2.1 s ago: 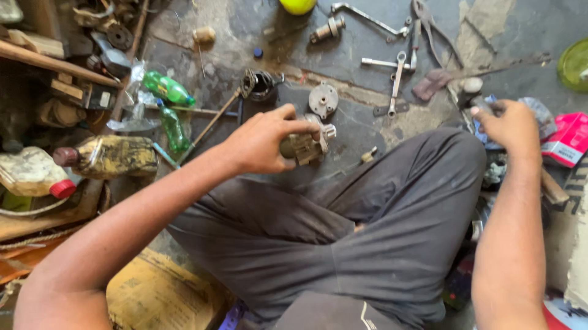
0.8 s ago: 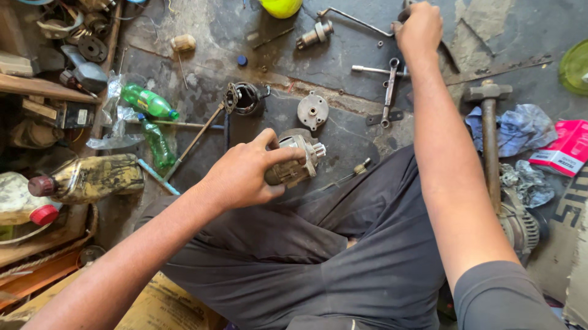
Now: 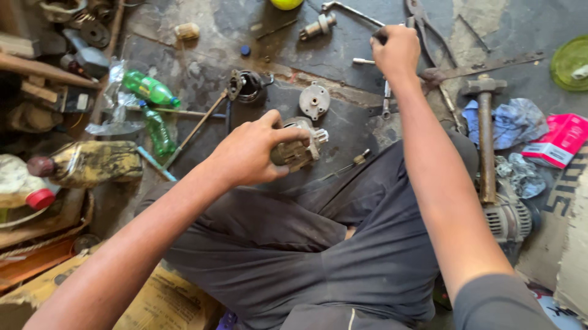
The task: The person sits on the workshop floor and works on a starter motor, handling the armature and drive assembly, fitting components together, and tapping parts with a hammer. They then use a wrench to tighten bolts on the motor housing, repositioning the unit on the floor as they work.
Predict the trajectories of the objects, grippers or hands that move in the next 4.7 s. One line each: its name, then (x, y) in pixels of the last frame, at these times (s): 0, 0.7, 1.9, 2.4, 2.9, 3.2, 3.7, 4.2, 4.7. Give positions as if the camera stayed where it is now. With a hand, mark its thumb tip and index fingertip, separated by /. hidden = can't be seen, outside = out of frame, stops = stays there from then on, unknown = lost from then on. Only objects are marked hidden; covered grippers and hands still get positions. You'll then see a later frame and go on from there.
small metal nut: (344, 95) (306, 154) (307, 153) hidden hidden hidden hidden hidden hidden
left hand: (286, 172)/(309, 136) (293, 167)/(306, 134) (296, 167)/(309, 132) stops
right hand: (364, 31)/(370, 26) (304, 161)/(309, 154) (308, 157)/(314, 149) (303, 146)/(320, 147) (312, 157)/(309, 150) (311, 156)/(308, 148) (309, 153)/(314, 143) stops

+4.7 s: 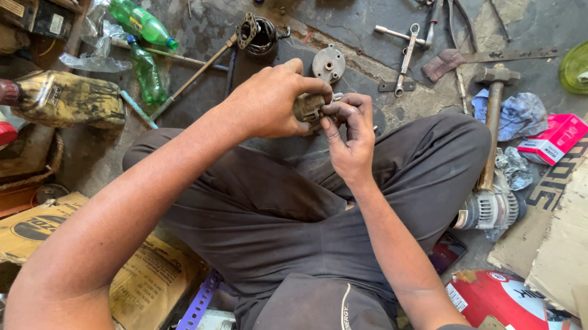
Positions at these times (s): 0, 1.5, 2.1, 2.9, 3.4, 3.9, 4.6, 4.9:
left hand: (308, 129)/(327, 94) (308, 138)/(331, 117) (314, 133)/(331, 118) (315, 132)/(326, 119) stops
right hand: (322, 119)/(327, 109) (338, 86)/(341, 81) (330, 110)/(331, 110) (327, 111)/(327, 102) (326, 112)/(327, 100) (321, 103)/(324, 90) (316, 94)/(319, 87) (315, 102)/(312, 93)

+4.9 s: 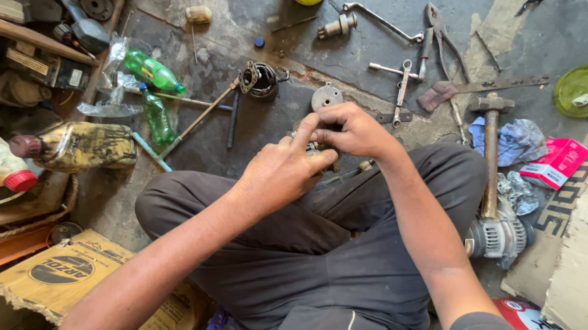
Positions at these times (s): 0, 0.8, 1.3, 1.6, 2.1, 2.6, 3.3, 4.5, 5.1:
long offset ring wrench: (383, 21) (383, 21) (383, 21) (383, 21) (384, 22) (415, 175) (384, 189) (379, 160) (370, 208)
left hand: (313, 170)/(325, 158) (312, 172)/(326, 155) (300, 193)/(329, 151) (287, 174)/(330, 157) (288, 172)/(328, 144) (301, 174)/(327, 143) (303, 171)/(326, 141) (326, 168)/(337, 139) (322, 165)/(333, 136)
right hand: (315, 139)/(312, 130) (317, 145)/(314, 137) (315, 140)/(308, 129) (314, 130)/(314, 127) (386, 29)/(390, 25) (403, 169)/(404, 152) (373, 192)/(366, 181) (345, 170)/(345, 148) (337, 167)/(336, 159)

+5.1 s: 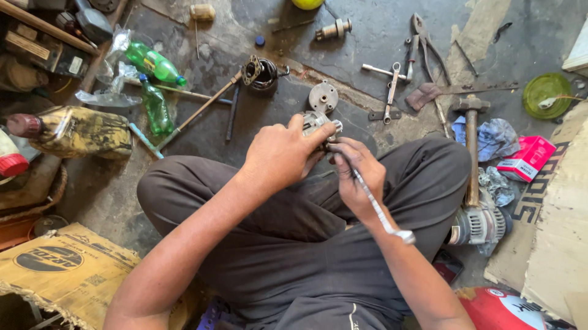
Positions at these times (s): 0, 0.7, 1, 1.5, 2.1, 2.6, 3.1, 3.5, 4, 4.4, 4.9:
long offset ring wrench: (367, 191) (389, 167) (348, 190) (366, 152) (367, 190) (346, 186) (366, 137) (358, 193) (352, 128) (358, 196) (361, 149)
left hand: (322, 153)/(332, 125) (315, 155)/(325, 124) stops
right hand: (337, 153)/(336, 145) (351, 146)/(343, 139) (329, 165)/(321, 159) (330, 141)/(328, 139) (340, 157)/(334, 154) (331, 173)/(322, 163) (342, 142)/(341, 136) (334, 169)/(327, 165) (330, 146)/(324, 145) (333, 169)/(327, 165) (330, 153)/(329, 152)

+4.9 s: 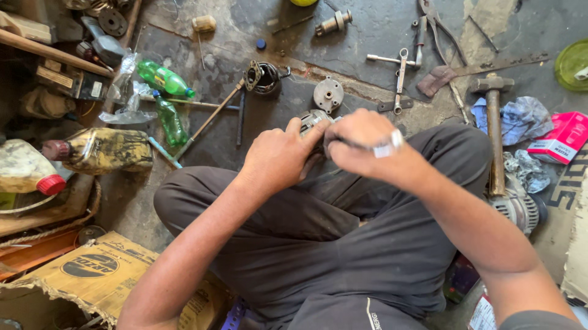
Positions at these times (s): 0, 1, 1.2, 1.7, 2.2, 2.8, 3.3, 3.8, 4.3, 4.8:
long offset ring wrench: (364, 147) (355, 185) (383, 166) (372, 193) (377, 193) (372, 195) (367, 124) (358, 197) (380, 150) (361, 196)
left hand: (317, 156)/(326, 120) (323, 155)/(331, 120) (322, 155)/(330, 120) (317, 154)/(330, 120) (307, 153)/(330, 120) (308, 151)/(329, 120) (309, 148)/(327, 123) (299, 154)/(326, 120) (309, 147)/(331, 121) (311, 146)/(332, 120)
right hand: (336, 151)/(335, 150) (333, 161)/(333, 160) (343, 146)/(341, 147) (345, 164)/(337, 159) (341, 164)/(335, 157) (344, 168)/(337, 161) (342, 143)/(334, 147) (337, 172)/(330, 168) (348, 151)/(339, 154) (343, 172)/(334, 165)

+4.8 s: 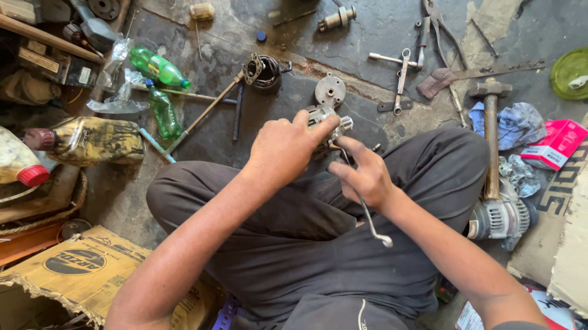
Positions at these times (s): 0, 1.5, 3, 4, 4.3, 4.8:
long offset ring wrench: (360, 196) (372, 195) (374, 190) (398, 127) (363, 197) (390, 155)
left hand: (311, 144)/(333, 118) (309, 154)/(331, 115) (323, 134)/(328, 118) (318, 132)/(325, 108) (321, 133)/(328, 106) (313, 136)/(325, 108)
right hand: (342, 171)/(334, 164) (345, 163)/(338, 157) (349, 149)/(339, 145) (358, 133)/(348, 135) (344, 166)/(335, 160) (353, 140)/(346, 144)

